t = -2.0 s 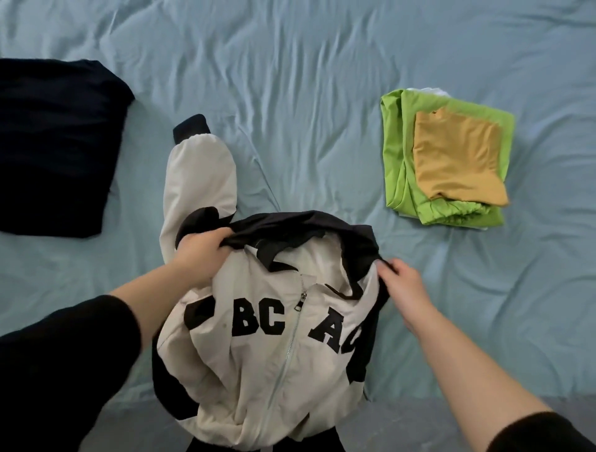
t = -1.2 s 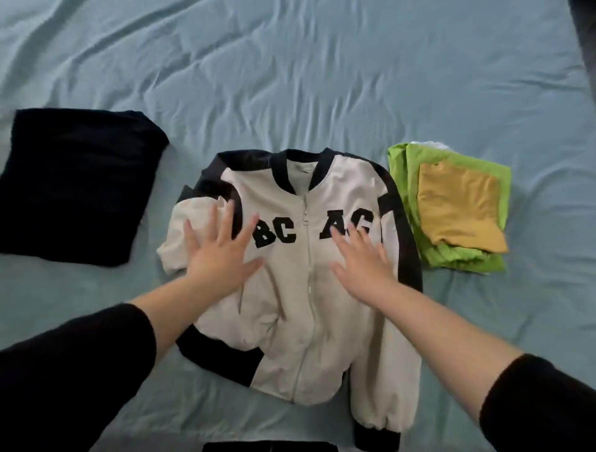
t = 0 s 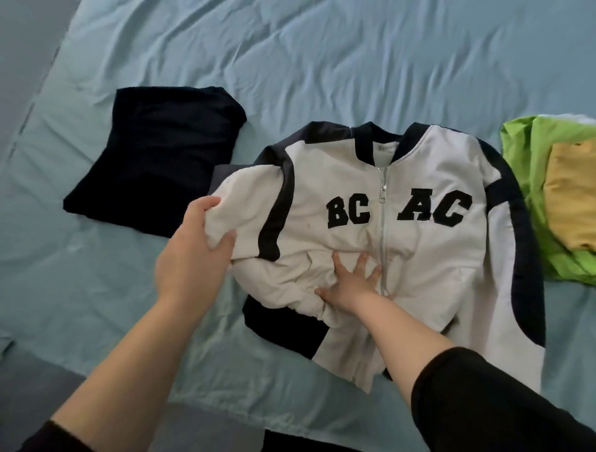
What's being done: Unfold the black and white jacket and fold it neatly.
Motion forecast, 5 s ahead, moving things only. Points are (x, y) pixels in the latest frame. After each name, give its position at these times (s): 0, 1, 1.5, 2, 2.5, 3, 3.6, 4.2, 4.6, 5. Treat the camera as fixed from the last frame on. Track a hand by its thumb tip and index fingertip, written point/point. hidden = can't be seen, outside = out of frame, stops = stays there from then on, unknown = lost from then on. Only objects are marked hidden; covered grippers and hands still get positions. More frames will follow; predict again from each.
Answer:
black and white jacket: (382, 252) (282, 274) (226, 287) (206, 259) (179, 200) (210, 206) (276, 240) (328, 247) (331, 244) (338, 245)
left hand: (232, 230)/(220, 201) (169, 229)/(164, 235) (15, 254)/(74, 278) outside outside (119, 214)/(117, 181) (201, 265)/(206, 227) (419, 331)/(410, 279) (411, 329)/(408, 278) (422, 319)/(421, 274)
right hand: (314, 287)/(335, 250) (145, 282)/(165, 286) (101, 285)/(101, 268) (96, 281)/(109, 274) (123, 159)/(132, 167) (154, 199)/(167, 174) (243, 261)/(242, 247) (468, 362)/(502, 331) (483, 367)/(488, 324) (493, 376)/(490, 324)

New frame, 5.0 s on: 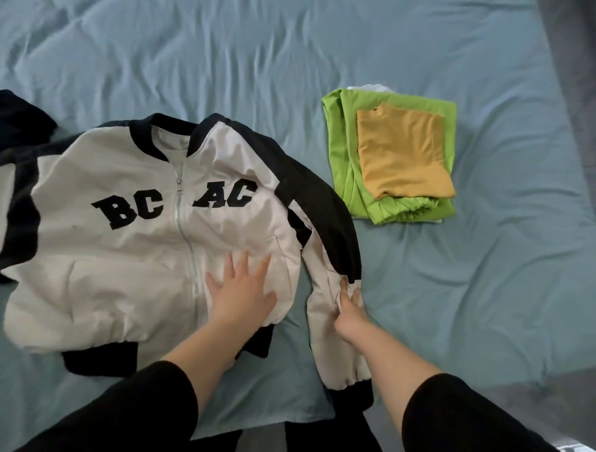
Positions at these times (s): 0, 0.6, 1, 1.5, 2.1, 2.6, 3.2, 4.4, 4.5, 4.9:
black and white jacket: (186, 242) (209, 255) (292, 242) (286, 211) (210, 232) (182, 239) (164, 249) (197, 272) (195, 270) (215, 252)
left hand: (275, 290)/(269, 250) (355, 328)/(359, 334) (454, 212)/(404, 192) (432, 201)/(414, 174) (294, 268)/(299, 244) (76, 358)/(49, 357) (65, 334)/(68, 327) (140, 236)/(125, 199) (140, 206)/(130, 173) (175, 183)/(169, 150)
right hand: (348, 319)/(343, 276) (390, 332)/(385, 332) (569, 138)/(570, 150) (449, 191)/(438, 170) (333, 282)/(321, 276) (260, 331)/(263, 316) (284, 309)/(288, 297) (227, 224)/(239, 197) (221, 196)/(228, 168) (252, 185)/(263, 162)

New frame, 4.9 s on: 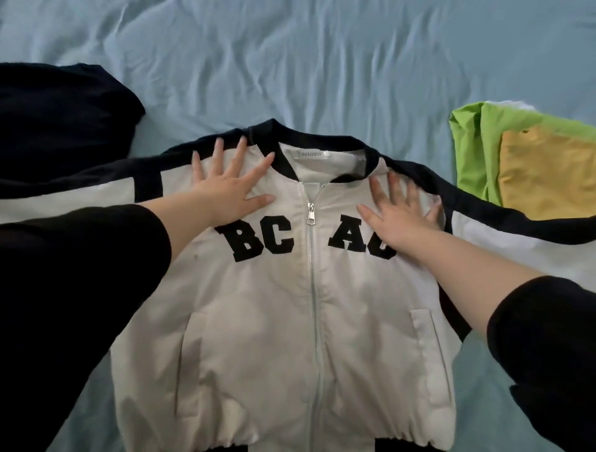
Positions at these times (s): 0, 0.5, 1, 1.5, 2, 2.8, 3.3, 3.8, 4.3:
black and white jacket: (307, 284) (304, 268) (309, 264) (323, 269) (372, 273) (330, 281) (297, 277) (294, 279) (324, 271)
left hand: (274, 195)/(272, 154) (199, 116)/(198, 111) (296, 268)/(279, 199) (448, 341)/(447, 281) (496, 313)/(470, 268) (377, 250)/(368, 246) (179, 231)/(167, 223) (203, 230)/(176, 181) (426, 189)/(415, 167)
right hand: (359, 207)/(370, 179) (403, 131)/(402, 128) (315, 260)/(339, 209) (536, 308)/(512, 316) outside (466, 314)/(439, 318) (380, 270)/(370, 268) (380, 272)/(375, 269) (409, 284)/(393, 283)

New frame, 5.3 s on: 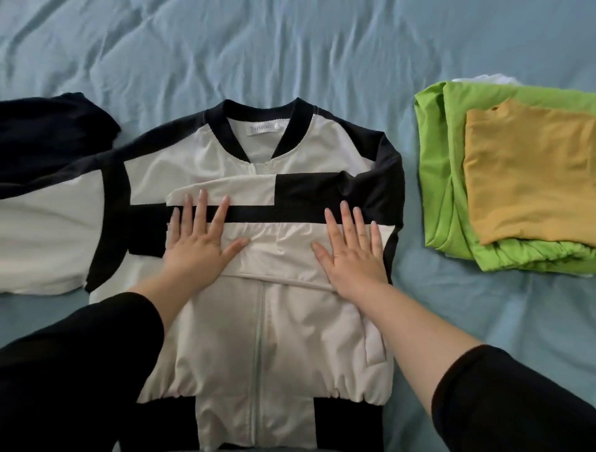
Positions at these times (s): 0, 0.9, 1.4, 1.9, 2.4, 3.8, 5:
black and white jacket: (261, 261) (187, 274) (156, 276) (127, 274) (229, 281) (234, 281) (240, 264)
left hand: (245, 235)/(222, 195) (56, 287)/(30, 243) outside outside (189, 289)/(205, 258) (202, 242)/(191, 202) (198, 430)/(205, 363)
right hand: (316, 242)/(331, 207) (140, 270)/(164, 234) (71, 271)/(94, 235) (93, 265)/(125, 238) (259, 250)/(238, 253) (291, 221)/(302, 185) (304, 425)/(312, 373)

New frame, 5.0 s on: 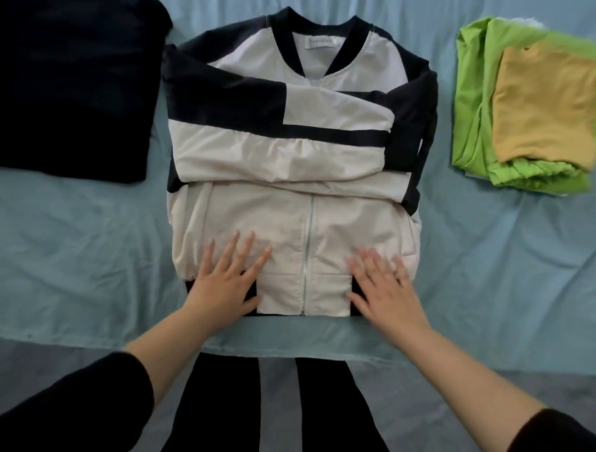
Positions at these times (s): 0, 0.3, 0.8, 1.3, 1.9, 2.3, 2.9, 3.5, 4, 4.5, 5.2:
black and white jacket: (300, 168) (301, 173) (306, 194) (308, 208) (315, 182) (311, 182) (303, 174) (314, 174) (319, 179) (230, 158) (197, 173)
left hand: (264, 297)/(269, 248) (250, 316)/(273, 282) (238, 280)/(241, 286) (240, 177)/(237, 176) (211, 138)/(205, 144) (220, 119)/(212, 110) (271, 169)/(264, 132) (295, 190)/(284, 148) (343, 161)/(325, 144) (208, 140)/(233, 151) (174, 179)/(140, 130)
right hand: (351, 293)/(354, 260) (360, 317)/(344, 284) (383, 298)/(380, 301) (419, 195)/(416, 187) (431, 175)/(432, 184) (422, 153)/(425, 157) (352, 169)/(365, 139) (411, 181)/(439, 159) (408, 206)/(402, 199) (230, 176)/(232, 137) (231, 154)/(235, 116)

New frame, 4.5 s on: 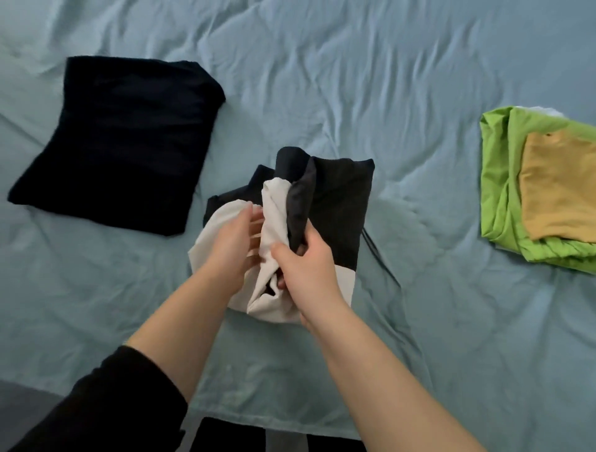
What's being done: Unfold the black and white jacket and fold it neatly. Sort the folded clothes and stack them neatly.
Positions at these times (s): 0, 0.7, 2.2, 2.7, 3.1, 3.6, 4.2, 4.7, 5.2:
black and white jacket: (284, 238) (247, 245) (257, 249) (106, 151) (77, 139) (83, 144) (158, 166) hidden hidden
left hand: (253, 206)/(274, 216) (214, 237)/(191, 193) (231, 252)/(202, 253) (110, 145)/(120, 156) (67, 140)/(59, 150) (112, 178)/(89, 137) (345, 329)/(343, 308) (501, 320)/(480, 296) (537, 245)/(482, 246)
right hand: (275, 246)/(279, 210) (273, 220)/(279, 186) (305, 247)/(326, 241) (206, 158)/(240, 152) (150, 160)/(189, 140) (128, 185)/(165, 140) (457, 359)/(445, 354) (595, 356)/(584, 354) outside

